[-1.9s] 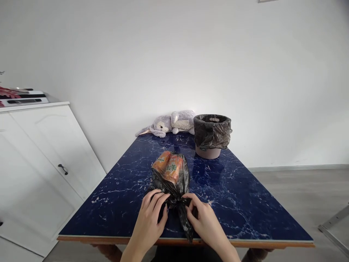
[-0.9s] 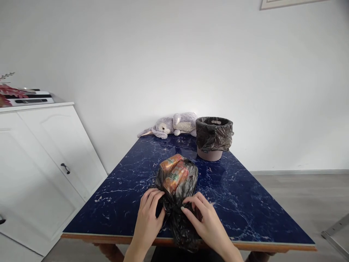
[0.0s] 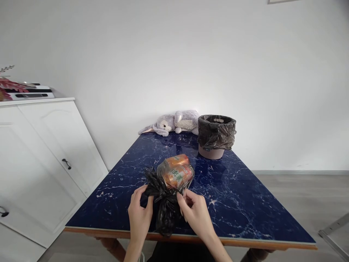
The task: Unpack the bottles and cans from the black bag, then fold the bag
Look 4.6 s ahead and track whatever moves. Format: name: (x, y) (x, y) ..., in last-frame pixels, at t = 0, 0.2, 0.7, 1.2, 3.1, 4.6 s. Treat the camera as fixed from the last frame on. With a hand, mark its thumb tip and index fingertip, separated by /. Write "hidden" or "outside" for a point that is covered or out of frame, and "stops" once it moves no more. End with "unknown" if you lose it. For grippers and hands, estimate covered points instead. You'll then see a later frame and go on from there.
black plastic bag: (170, 191) (174, 191) (183, 192) (183, 191) (180, 200) (165, 197)
orange soda can: (176, 163) (177, 165) (172, 173) stops
orange soda can: (180, 176) (184, 178) (195, 184) stops
left hand: (150, 192)/(150, 188) (147, 191)/(148, 189) (153, 197)/(157, 186) (162, 209)/(165, 206) (155, 199)/(159, 187) (153, 214)/(158, 194)
right hand: (177, 193)/(186, 209) (194, 192)/(200, 211) (216, 193)/(222, 208) (199, 207)/(197, 208) unknown

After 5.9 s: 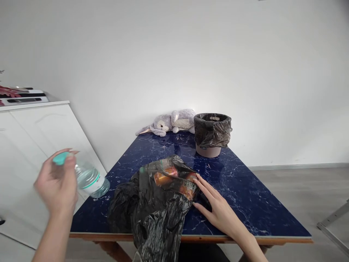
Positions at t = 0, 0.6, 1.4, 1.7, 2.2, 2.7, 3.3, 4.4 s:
black plastic bag: (157, 204) (157, 204) (157, 204) (161, 202) (158, 197) (155, 191) (159, 204) (159, 204)
water bottle with teal cap: (87, 178) (112, 165) stops
water bottle with teal cap: hidden hidden hidden hidden hidden hidden (128, 169) (98, 179)
left hand: (74, 157)/(67, 151) (114, 152)/(108, 150) (137, 218)/(143, 217) (148, 201)/(160, 193) unknown
right hand: (197, 203)/(195, 179) (204, 194)/(206, 174) (205, 194)/(206, 176) (205, 194)/(205, 176) (205, 194)/(205, 177) (206, 194)/(204, 177) (206, 194)/(204, 178) (206, 194)/(204, 181)

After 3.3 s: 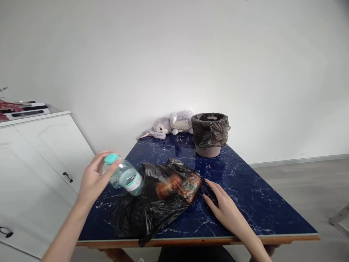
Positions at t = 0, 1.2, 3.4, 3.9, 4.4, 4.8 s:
water bottle with teal cap: (127, 175) (97, 186) stops
orange soda can: (168, 186) (168, 186) hidden (82, 214) (91, 205) (89, 206)
left hand: (120, 160)/(118, 157) (97, 180)/(75, 177) unknown

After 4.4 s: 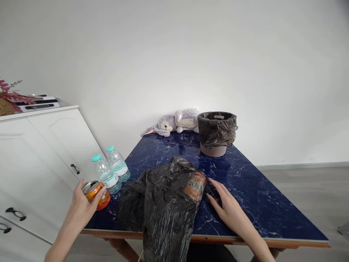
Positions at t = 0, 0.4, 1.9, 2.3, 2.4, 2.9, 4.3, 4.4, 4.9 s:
black plastic bag: (164, 204) (164, 204) hidden hidden hidden (166, 199) (168, 206) (176, 204) (198, 210)
orange soda can: (196, 186) (196, 186) (196, 186) (196, 186) (196, 186) (194, 182) (189, 212) (183, 214) (130, 170)
left hand: (103, 188)/(82, 179) (131, 218)/(132, 215) unknown
right hand: (210, 194)/(208, 178) (210, 194)/(208, 179) (210, 195)/(207, 180) (210, 195)/(208, 180) (210, 196)/(208, 177) (209, 199)/(202, 186) (223, 193)/(222, 196) (232, 191)/(231, 194) (249, 192)/(246, 193)

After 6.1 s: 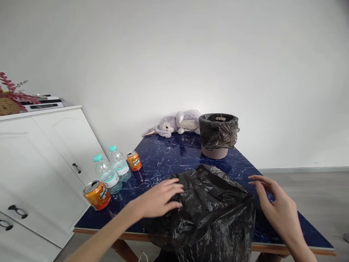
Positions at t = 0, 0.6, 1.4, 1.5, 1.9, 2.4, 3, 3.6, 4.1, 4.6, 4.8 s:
black plastic bag: (203, 213) (190, 210) (191, 208) (192, 209) (192, 206) (192, 199) (190, 195) (188, 194) (185, 192) (182, 194) (183, 199)
left hand: (180, 202)/(185, 190) (172, 197)/(179, 183) (158, 240)/(179, 219) (159, 232)/(178, 223) (157, 200)/(158, 205) (156, 192)/(166, 182) (180, 182)/(179, 172) (197, 199)/(197, 179) (163, 186)/(163, 175) (151, 213)/(155, 196) (147, 232)/(151, 208)
right hand: (255, 184)/(250, 179) (206, 192)/(204, 182) (229, 223)/(221, 198) (233, 231)/(224, 201) (241, 227)/(234, 215) (231, 195)/(231, 196) (229, 195)/(231, 200) (200, 200)/(200, 182) (204, 200)/(203, 184) (210, 202)/(206, 187) (218, 205)/(212, 190)

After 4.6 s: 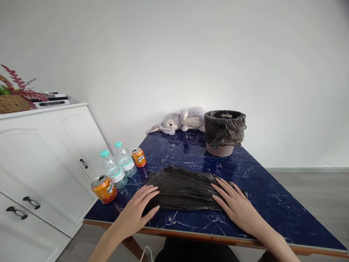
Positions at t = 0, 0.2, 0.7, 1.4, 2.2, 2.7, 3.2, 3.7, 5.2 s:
black plastic bag: (187, 190) (188, 195) (196, 199) (212, 201) (227, 193) (223, 189) (218, 191) (218, 193) (204, 198)
left hand: (156, 207)/(160, 191) (153, 226)/(156, 202) (169, 223)/(181, 224) outside/(225, 258) (218, 202)/(219, 189) (212, 203)/(215, 185) (205, 215)/(208, 189) (201, 211)/(205, 193) (182, 196)/(184, 199)
right hand: (215, 199)/(210, 184) (223, 201)/(217, 187) (200, 242)/(188, 210) (227, 193)/(209, 198) (252, 180)/(260, 165) (217, 216)/(216, 192) (229, 216)/(218, 203) (234, 224)/(222, 212) (216, 208)/(211, 199)

